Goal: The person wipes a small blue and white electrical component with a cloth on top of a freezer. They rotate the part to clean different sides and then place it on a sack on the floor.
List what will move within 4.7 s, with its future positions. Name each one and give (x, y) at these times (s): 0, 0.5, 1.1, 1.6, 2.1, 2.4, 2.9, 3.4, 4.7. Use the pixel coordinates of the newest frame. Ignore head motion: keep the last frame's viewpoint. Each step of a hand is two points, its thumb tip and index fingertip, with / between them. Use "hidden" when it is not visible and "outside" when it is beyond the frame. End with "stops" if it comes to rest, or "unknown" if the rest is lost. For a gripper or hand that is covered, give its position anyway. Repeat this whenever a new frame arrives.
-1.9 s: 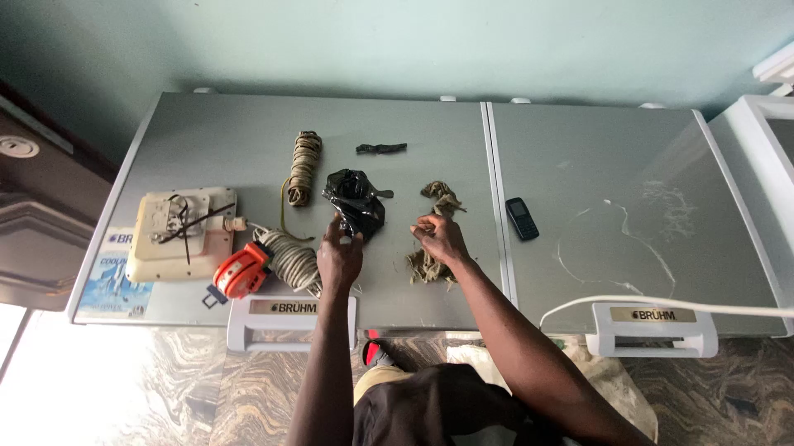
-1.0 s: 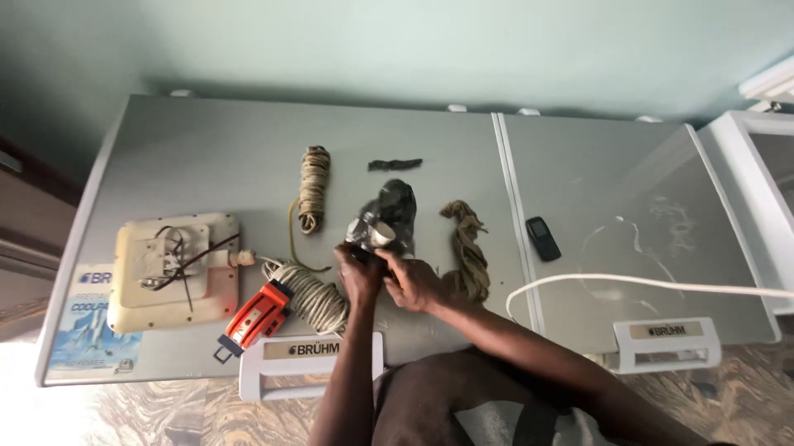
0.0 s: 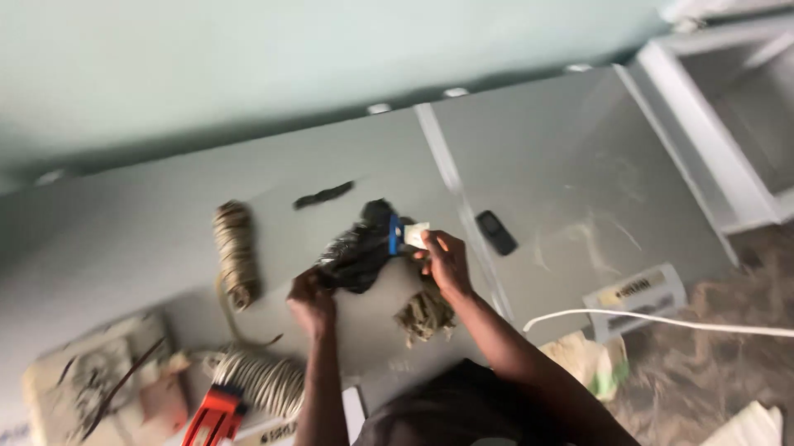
blue and white lamp holder: (406, 235) (391, 246) (343, 266) (356, 255) (342, 265) (336, 249) (338, 260) (337, 258) (383, 226)
beige cloth rag: (427, 310) (427, 310) (426, 288) (385, 284) (381, 275) (355, 297) (381, 304) (383, 291) hidden
left hand: (314, 278)/(317, 272) (416, 270)/(356, 224) (329, 278)/(338, 237) (331, 255)/(354, 241) (308, 266)/(334, 240) (314, 257)/(333, 248) (298, 256)/(318, 235) (325, 242)/(332, 237) (374, 210)/(378, 208)
right hand: (425, 233)/(417, 237) (411, 226)/(391, 228) (429, 231)/(424, 229) (362, 284)/(363, 269) (360, 254)/(363, 244) (349, 279)/(335, 268) (364, 237)/(359, 230) (360, 241)/(366, 230) (427, 221)/(405, 187)

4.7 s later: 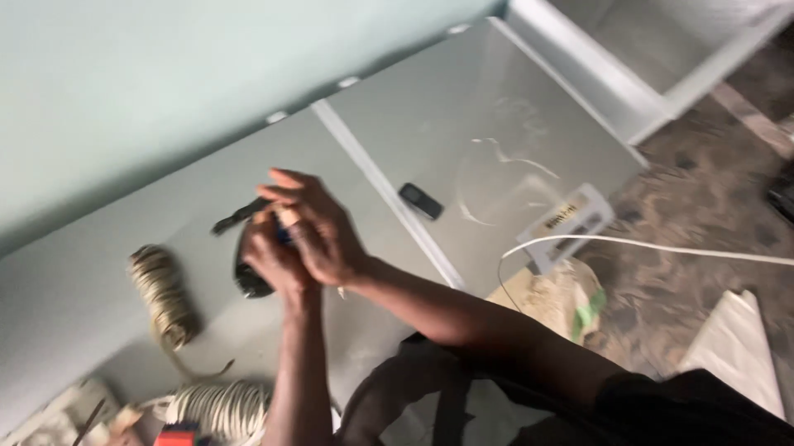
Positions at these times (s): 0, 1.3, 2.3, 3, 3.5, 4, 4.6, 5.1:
blue and white lamp holder: (284, 232) (291, 235) (282, 221) (280, 238) (287, 220) (270, 221) (308, 215) (179, 278)
beige cloth rag: hidden (338, 292) (327, 295) (314, 296) (319, 263) (330, 269) (345, 277) (243, 336)
left hand: (265, 219)/(277, 216) (222, 231)/(268, 218) (238, 211)/(278, 208) (275, 212)/(263, 211) (247, 215)/(261, 209) (277, 203)/(280, 210) (267, 199)/(293, 195) (120, 292)/(164, 264)
right hand: (291, 213)/(268, 188) (298, 192)/(271, 198) (300, 198)/(285, 188) (285, 195)/(261, 198) (309, 191)/(290, 190) (302, 193)/(285, 177) (318, 185)/(292, 174) (162, 253)/(119, 250)

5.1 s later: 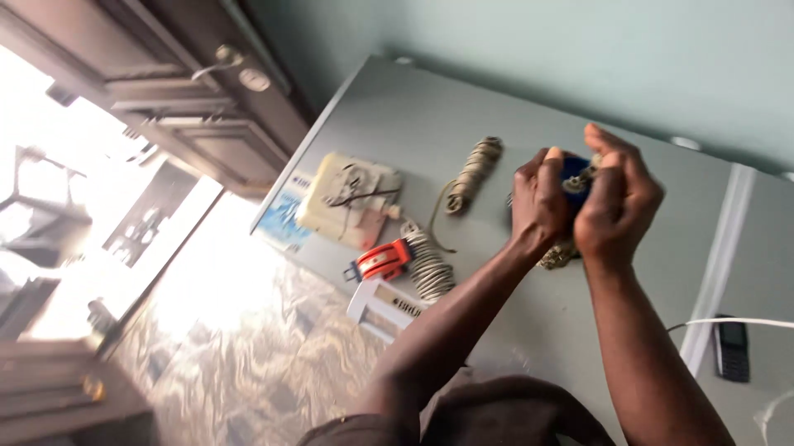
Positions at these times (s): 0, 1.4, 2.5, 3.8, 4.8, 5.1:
blue and white lamp holder: (572, 181) (531, 179) (564, 208) (603, 215) (547, 225) (542, 217)
beige cloth rag: (562, 251) (520, 263) (578, 228) (591, 282) (580, 242) (563, 255)
left hand: (549, 153)/(572, 164) (523, 167)/(528, 159) (535, 183)/(561, 187) (578, 239)/(584, 200) (537, 201)/(549, 205) (538, 192)/(540, 200)
right hand: (615, 161)/(593, 133) (572, 156)/(551, 131) (620, 192)/(599, 165) (629, 249)/(625, 196) (571, 238)/(584, 225) (567, 242)/(566, 223)

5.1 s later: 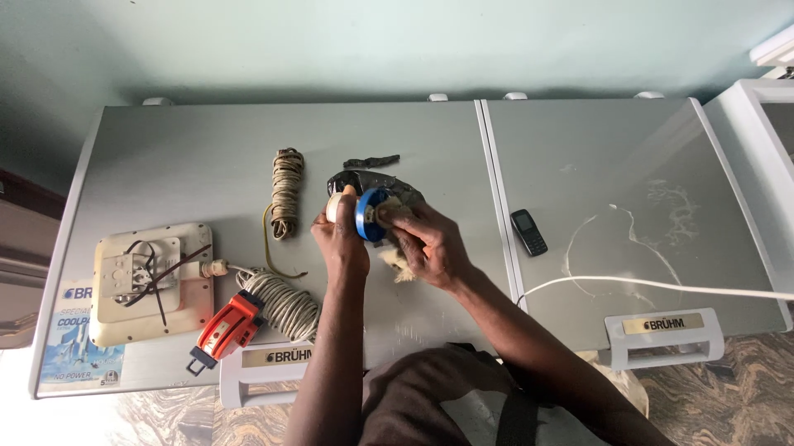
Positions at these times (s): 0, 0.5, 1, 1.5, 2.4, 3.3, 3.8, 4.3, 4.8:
blue and white lamp holder: (363, 213) (368, 218) (360, 212) (357, 209) (351, 224) (343, 225) (348, 222) (352, 221) (355, 220)
beige cloth rag: (396, 242) (399, 277) (409, 249) (391, 276) (403, 263) (363, 255) (373, 255) (406, 224) (398, 279)
left hand: (347, 194)/(354, 199) (357, 196)/(360, 208) (341, 194)/(353, 194) (341, 193)/(351, 210) (335, 211)/(342, 214) (325, 205)/(336, 212) (333, 198)/(343, 210) (339, 199)/(346, 210) (334, 200)/(340, 205)
right hand: (392, 228)/(382, 213) (390, 245)/(387, 249) (406, 221)/(388, 204) (384, 252)/(361, 216) (393, 256)/(372, 223) (375, 266)/(357, 243) (376, 270)/(366, 264) (394, 240)/(377, 215) (398, 245)/(379, 220)

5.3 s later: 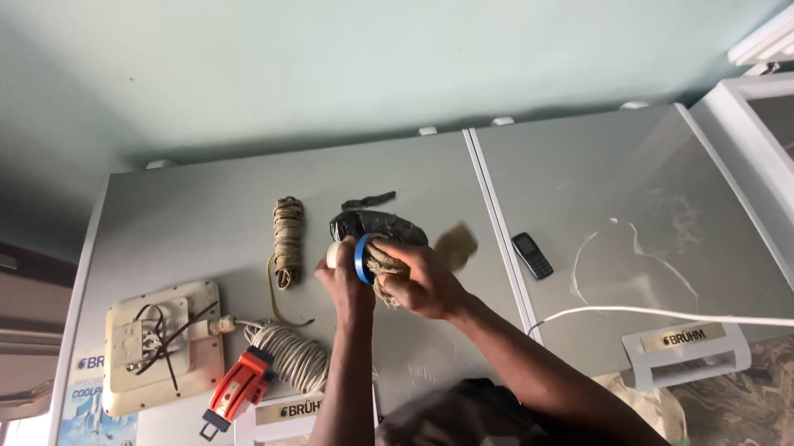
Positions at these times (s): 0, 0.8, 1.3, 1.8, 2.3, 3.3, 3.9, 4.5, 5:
blue and white lamp holder: (355, 258) (371, 259) (376, 251) (373, 254) (377, 252) (370, 273) (370, 279) (369, 276) (363, 273)
beige cloth rag: (403, 264) (419, 269) (411, 323) (396, 315) (417, 319) (419, 324) (398, 316) (426, 302) (412, 304)
left hand: (346, 242)/(357, 248) (355, 238)/(366, 243) (360, 227)/(370, 231) (360, 233)/(369, 239) (374, 233)/(371, 234) (350, 245)/(363, 254) (347, 259)/(361, 252) (337, 253)/(351, 249) (329, 255)/(347, 245)
right hand: (388, 279)/(372, 238) (428, 290)/(402, 267) (410, 311)/(386, 273) (400, 323)/(374, 290) (435, 303)/(404, 276) (419, 298)/(392, 263) (405, 330)/(384, 273) (440, 292)/(414, 277) (412, 279)/(404, 272)

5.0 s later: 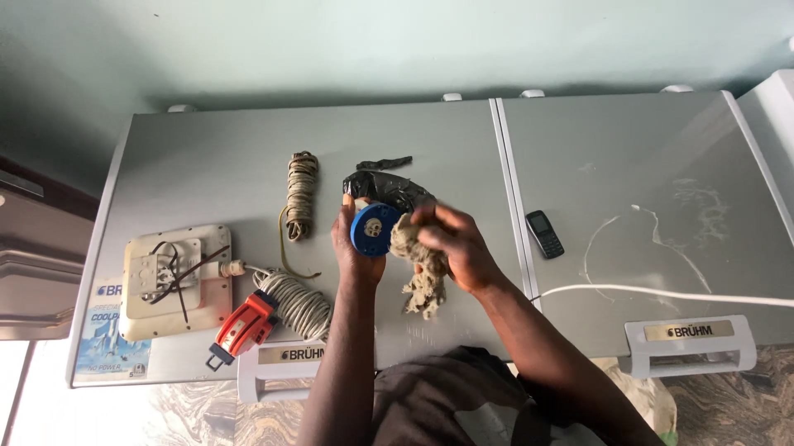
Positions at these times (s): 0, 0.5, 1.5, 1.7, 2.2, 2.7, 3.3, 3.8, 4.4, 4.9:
blue and white lamp holder: (373, 228) (376, 228) (399, 223) (406, 224) (369, 223) (380, 225) (380, 220) (372, 218) (379, 219) (369, 204)
beige cloth rag: (419, 260) (415, 237) (427, 255) (433, 247) (451, 203) (406, 271) (373, 241) (443, 270) (391, 282) (393, 236)
left hand: (342, 207)/(360, 199) (350, 206)/(365, 203) (385, 201)/(371, 212) (392, 203)/(383, 210) (340, 200)/(356, 194) (354, 198)/(369, 201) (357, 194)/(372, 200) (345, 187)/(356, 190) (363, 192)/(360, 189) (341, 174)/(359, 170)
right hand: (422, 235)/(415, 228) (413, 233)/(405, 220) (427, 220)/(432, 207) (430, 214)/(441, 209) (449, 193)/(454, 182) (401, 259)/(398, 254) (375, 252)/(368, 236) (424, 243)/(423, 235) (392, 260)/(387, 247) (383, 230)/(378, 222)

